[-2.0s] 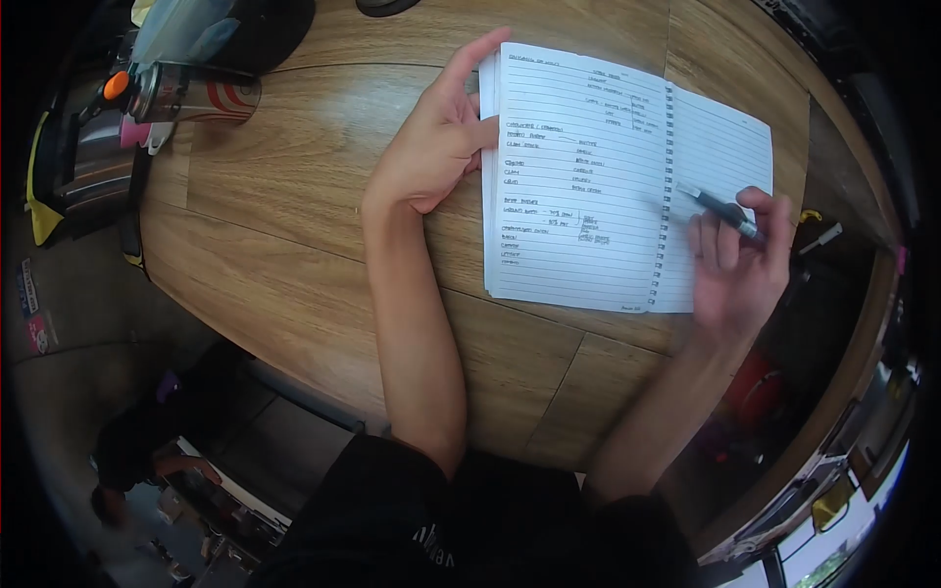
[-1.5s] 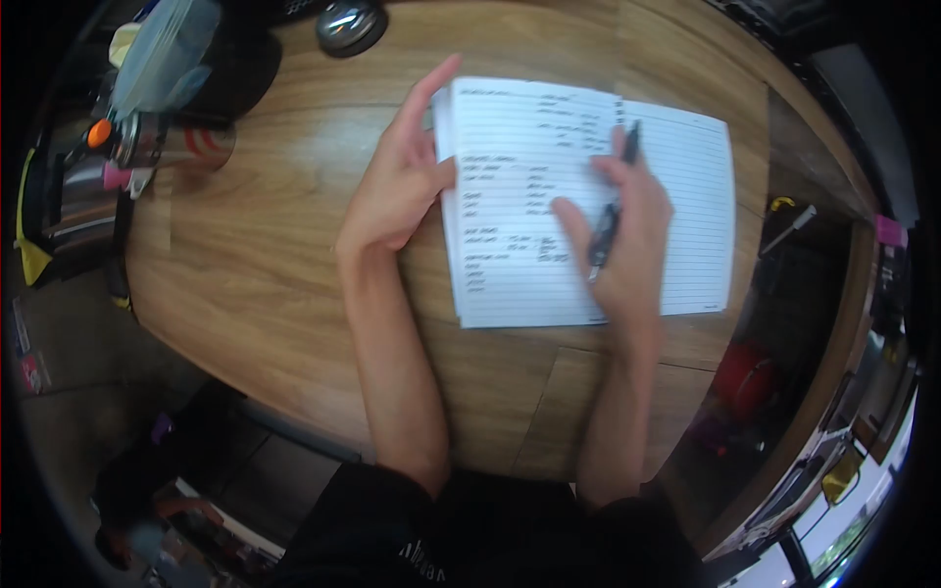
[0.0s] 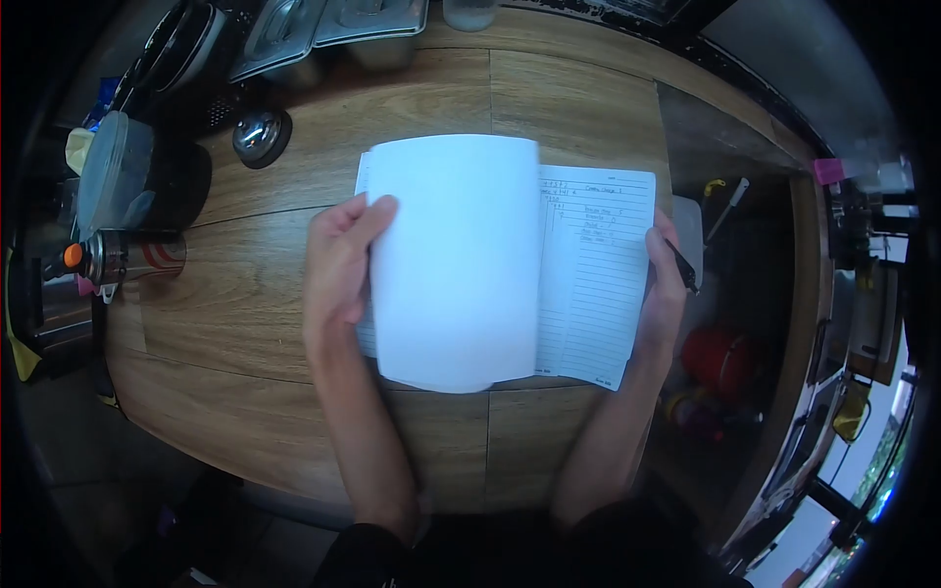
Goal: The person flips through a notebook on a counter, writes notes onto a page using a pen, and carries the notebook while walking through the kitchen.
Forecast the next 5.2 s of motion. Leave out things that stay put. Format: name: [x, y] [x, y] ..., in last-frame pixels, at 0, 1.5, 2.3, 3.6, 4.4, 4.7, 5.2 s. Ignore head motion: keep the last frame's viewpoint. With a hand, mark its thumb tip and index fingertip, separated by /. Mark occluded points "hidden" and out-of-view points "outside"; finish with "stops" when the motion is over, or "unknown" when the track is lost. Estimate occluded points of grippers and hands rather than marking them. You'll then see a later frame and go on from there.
spiral notebook: [566, 276] [508, 272] [378, 321] [433, 306] [470, 321] [505, 342] [546, 418]
black and clear pen: [678, 262] [603, 248] [463, 302] [632, 247] [671, 280] [680, 281] [737, 405]
loose white sheet of paper: [453, 262] [390, 285] [141, 347] [509, 246] [590, 271] [598, 285] [700, 388]
left hand: [396, 201]/[413, 204] [312, 224]/[338, 225] [125, 346]/[136, 294] [422, 254]/[401, 195] [447, 277]/[402, 234] [471, 293]/[434, 254] [530, 347]/[520, 296]
right hand: [655, 227]/[638, 202] [555, 284]/[581, 181] [391, 320]/[419, 243] [589, 238]/[610, 229] [622, 265]/[668, 249] [632, 277]/[677, 265] [719, 384]/[735, 382]

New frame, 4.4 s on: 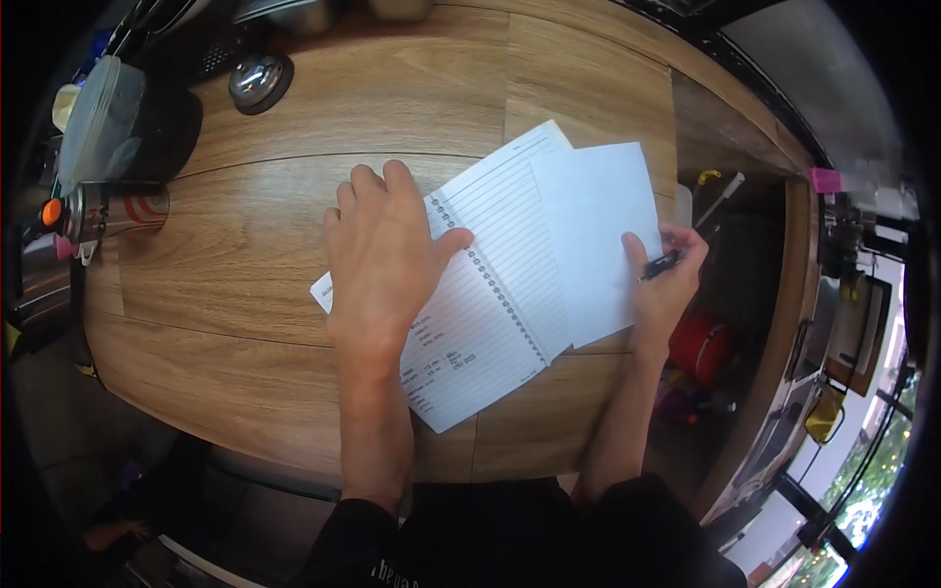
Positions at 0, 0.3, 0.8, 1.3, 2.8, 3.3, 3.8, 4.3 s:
spiral notebook: [478, 279] [504, 300] [530, 368] [526, 374] [529, 408] [527, 372] [516, 342] [496, 313]
black and clear pen: [670, 259] [678, 261] [723, 388] [659, 320] [726, 534] [678, 335] [685, 315] [625, 252]
loose white sheet of paper: [597, 240] [601, 255] [695, 367] [619, 342] [606, 375] [603, 298] [614, 283] [533, 248]
left hand: [451, 234]/[407, 186] [473, 252]/[438, 209] [528, 312]/[523, 259] [528, 308]/[520, 259] [555, 440]/[558, 406] [531, 439]/[543, 393] [520, 366]/[495, 292] [494, 343]/[441, 290]
right hand: [624, 239]/[670, 228] [631, 251]/[676, 245] [709, 366]/[723, 366] [644, 312]/[662, 307] [749, 533]/[746, 511] [643, 318]/[675, 321] [645, 304]/[678, 307] [574, 266]/[613, 250]

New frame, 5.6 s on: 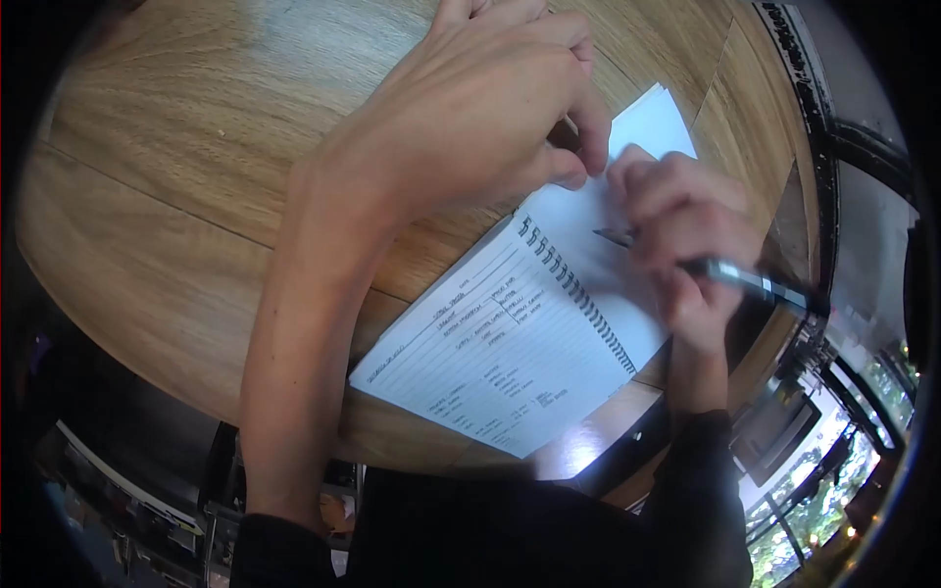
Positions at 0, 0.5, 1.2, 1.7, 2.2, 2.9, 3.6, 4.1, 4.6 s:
black and clear pen: [723, 273] [681, 248] [684, 247] [683, 246] [679, 251] [679, 248] [685, 249] [685, 255] [687, 263]
left hand: [579, 184]/[586, 163] [545, 183]/[559, 176] [554, 213]/[569, 201] [549, 208]/[568, 189] [544, 216]/[563, 198] [537, 202]/[555, 181] [528, 189]/[545, 152] [524, 185]/[543, 154] unknown
right hand: [642, 269]/[627, 239] [597, 231]/[597, 211] [590, 236]/[583, 216] [592, 236]/[578, 215] [591, 240]/[586, 232] [592, 242]/[588, 234] [599, 240]/[588, 226] [587, 233]/[594, 237] [595, 240]/[584, 229]

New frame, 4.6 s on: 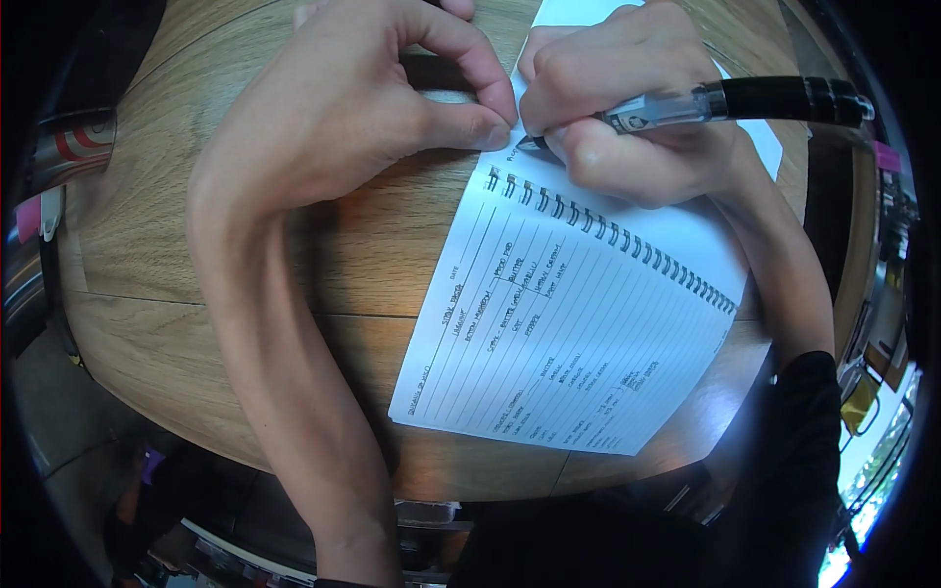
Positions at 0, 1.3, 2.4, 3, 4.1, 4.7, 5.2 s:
black and clear pen: [691, 106] [696, 74] [697, 114] [697, 113] [697, 124] [700, 120] [703, 114]
right hand: [555, 142]/[525, 134] [577, 116]/[559, 118] [605, 146]/[556, 128] [589, 149]/[571, 143] [578, 157]/[579, 154] [589, 149]/[584, 146] [592, 143]/[589, 140]

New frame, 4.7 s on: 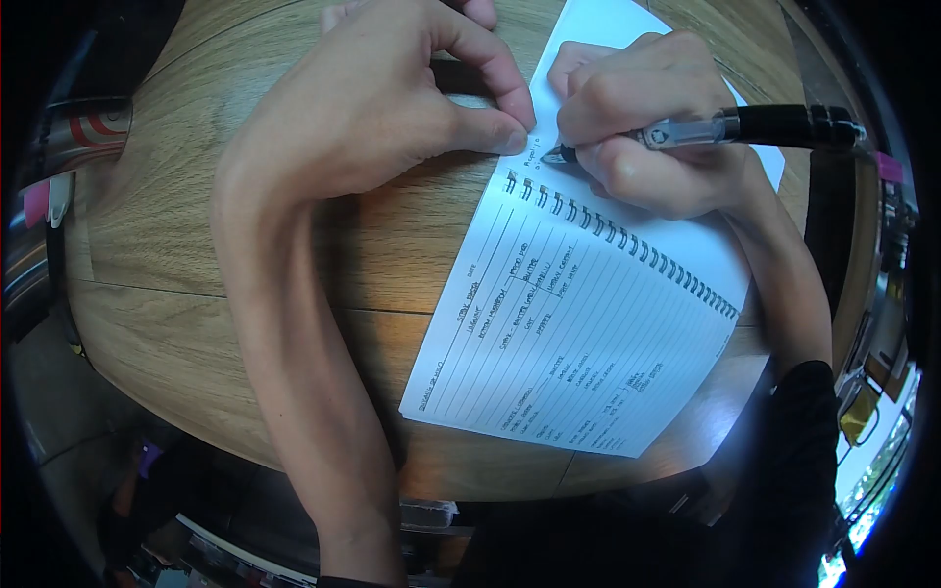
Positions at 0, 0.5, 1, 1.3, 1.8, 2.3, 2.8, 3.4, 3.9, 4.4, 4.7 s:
left hand: [511, 153]/[517, 118] [515, 159]/[524, 119] [511, 153]/[517, 118] [522, 156]/[527, 119] [521, 160]/[527, 123] [525, 159]/[531, 122] [499, 151]/[499, 107] [510, 153]/[523, 115] [492, 142]/[492, 108] [515, 157]/[525, 115] [508, 153]/[509, 119]
right hand: [602, 157]/[598, 154] [605, 151]/[602, 148] [607, 147]/[607, 147] [606, 152]/[605, 146] [605, 145]/[601, 142] [607, 163]/[606, 161] [602, 169]/[605, 167] [605, 161]/[608, 156] [607, 157]/[607, 151] [614, 153]/[610, 151] [619, 154]/[618, 155]

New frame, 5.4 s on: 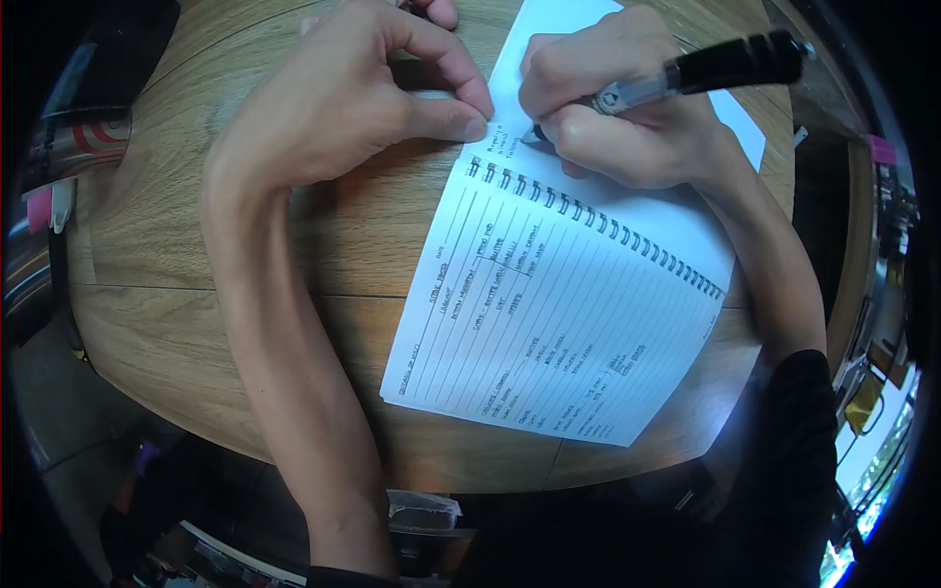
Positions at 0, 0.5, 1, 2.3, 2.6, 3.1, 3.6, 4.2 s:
black and clear pen: [665, 84] [671, 122] [675, 111] [671, 99] [671, 97] [672, 96] [673, 92] [681, 31]
right hand: [552, 122]/[560, 125] [583, 162]/[550, 141] [578, 152]/[570, 145] [564, 136]/[559, 132] [569, 134]/[558, 130] [562, 128]/[558, 130] [570, 126]/[563, 131] [577, 41]/[562, 49]

